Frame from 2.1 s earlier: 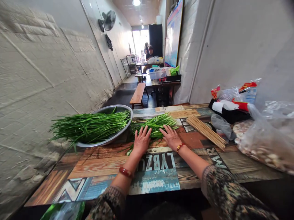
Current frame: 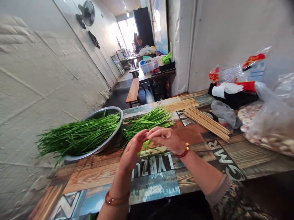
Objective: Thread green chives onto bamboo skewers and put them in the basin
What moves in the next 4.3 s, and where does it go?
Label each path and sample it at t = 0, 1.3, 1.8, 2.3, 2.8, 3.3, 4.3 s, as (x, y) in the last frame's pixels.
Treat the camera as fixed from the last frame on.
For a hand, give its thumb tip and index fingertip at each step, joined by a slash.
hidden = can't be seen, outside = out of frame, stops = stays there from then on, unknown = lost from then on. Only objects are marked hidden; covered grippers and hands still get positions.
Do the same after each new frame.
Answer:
bundle of bamboo skewers: (207, 122) (207, 122) (207, 122) (203, 124) (207, 123) (206, 122) (200, 124)
green chive stalk: hidden (135, 148) (135, 147) (138, 147) (142, 145) (147, 144) (146, 145)
left hand: (138, 139)/(147, 131) (158, 136)/(160, 138) (158, 138)/(159, 142) (160, 137)/(163, 137) (163, 134)/(165, 135) (170, 132)/(171, 134) (170, 135)/(171, 134)
right hand: (153, 139)/(150, 139) (166, 126)/(164, 124) (196, 123)/(197, 122) (194, 123)/(195, 123) (192, 123)/(192, 123) (191, 122)/(191, 123) (178, 135)/(176, 136)

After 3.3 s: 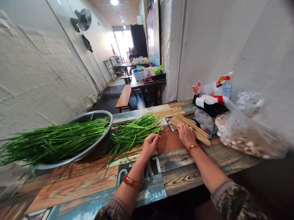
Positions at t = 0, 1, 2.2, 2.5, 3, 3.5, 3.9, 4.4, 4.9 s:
green chive stalk: (136, 149) (134, 150) (127, 149) (120, 148) (119, 150) (121, 154) (123, 154) stops
left hand: (159, 136)/(160, 138) (159, 139)/(159, 139) (144, 133)/(144, 138) (136, 131)/(135, 136) (137, 134)/(136, 139) (141, 136)/(140, 141) (143, 137)/(144, 137) (146, 139)/(149, 139) (148, 141)/(150, 142)
right hand: (178, 128)/(178, 130) (166, 140)/(165, 141) (183, 126)/(180, 122) (181, 128)/(182, 119) (191, 124)/(190, 117) (152, 136)/(149, 132) (162, 133)/(160, 133) (172, 129)/(170, 128) (150, 141)/(149, 137)

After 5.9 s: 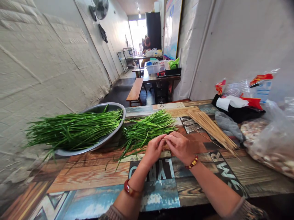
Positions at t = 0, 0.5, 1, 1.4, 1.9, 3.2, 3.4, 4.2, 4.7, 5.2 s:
single bamboo skewer: (186, 136) (185, 141) (181, 150) (176, 152) (178, 155) (180, 154) (178, 153) (178, 156) stops
left hand: (164, 140)/(168, 136) (162, 137)/(163, 138) (161, 137)/(161, 138) (160, 136)/(161, 136) (162, 138)/(161, 138) (162, 138)/(163, 138) (162, 137)/(164, 137) (161, 138)/(162, 140) stops
right hand: (167, 140)/(164, 141) (174, 134)/(169, 127) (170, 138)/(166, 136) (167, 143)/(161, 139) (166, 143)/(160, 138) (167, 142)/(161, 139) (167, 142)/(161, 138) (167, 143)/(163, 136) (167, 142)/(167, 128) (166, 142)/(166, 129)

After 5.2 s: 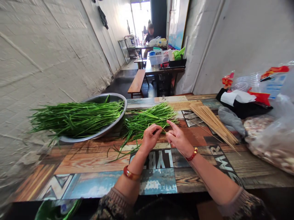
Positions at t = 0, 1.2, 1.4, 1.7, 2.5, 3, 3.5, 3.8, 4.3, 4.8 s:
single bamboo skewer: (179, 149) (177, 154) (177, 154) (189, 159) (185, 158) (181, 159) (182, 158) stops
green chive stalk: (136, 145) (134, 145) (135, 145) (151, 141) (148, 144) (144, 147) (142, 146) stops
green chive stalk: hidden hidden hidden hidden (140, 133) (140, 137) (142, 139) stops
right hand: (166, 133)/(167, 121) (162, 134)/(162, 130) (164, 137)/(164, 133) (175, 139)/(174, 135) (174, 140)/(173, 135) (171, 140)/(170, 136) (171, 138)/(167, 133) (172, 139)/(167, 132) (172, 140)/(167, 131) (172, 141)/(167, 131)

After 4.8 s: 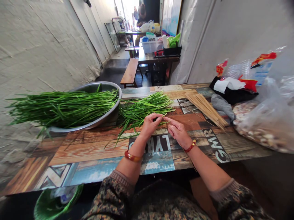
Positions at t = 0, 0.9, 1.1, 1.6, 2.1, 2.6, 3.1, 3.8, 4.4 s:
left hand: (162, 117)/(165, 118) (162, 118)/(165, 120) (163, 118)/(164, 119) (162, 118)/(163, 121) (165, 120)/(166, 123) (164, 119)/(164, 120) (165, 121)/(166, 122) (165, 121)/(166, 125) (158, 124)/(159, 125)

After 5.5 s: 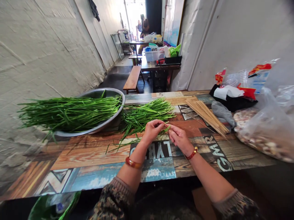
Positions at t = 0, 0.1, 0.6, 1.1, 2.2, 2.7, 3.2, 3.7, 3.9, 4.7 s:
left hand: (165, 125)/(165, 125) (165, 125)/(165, 125) (166, 125)/(165, 125) (166, 124)/(166, 124) (167, 124)/(165, 125) (165, 124)/(165, 126) (166, 125)/(166, 127) (168, 127)/(168, 128) (169, 128)/(170, 131) (168, 127)/(166, 130)

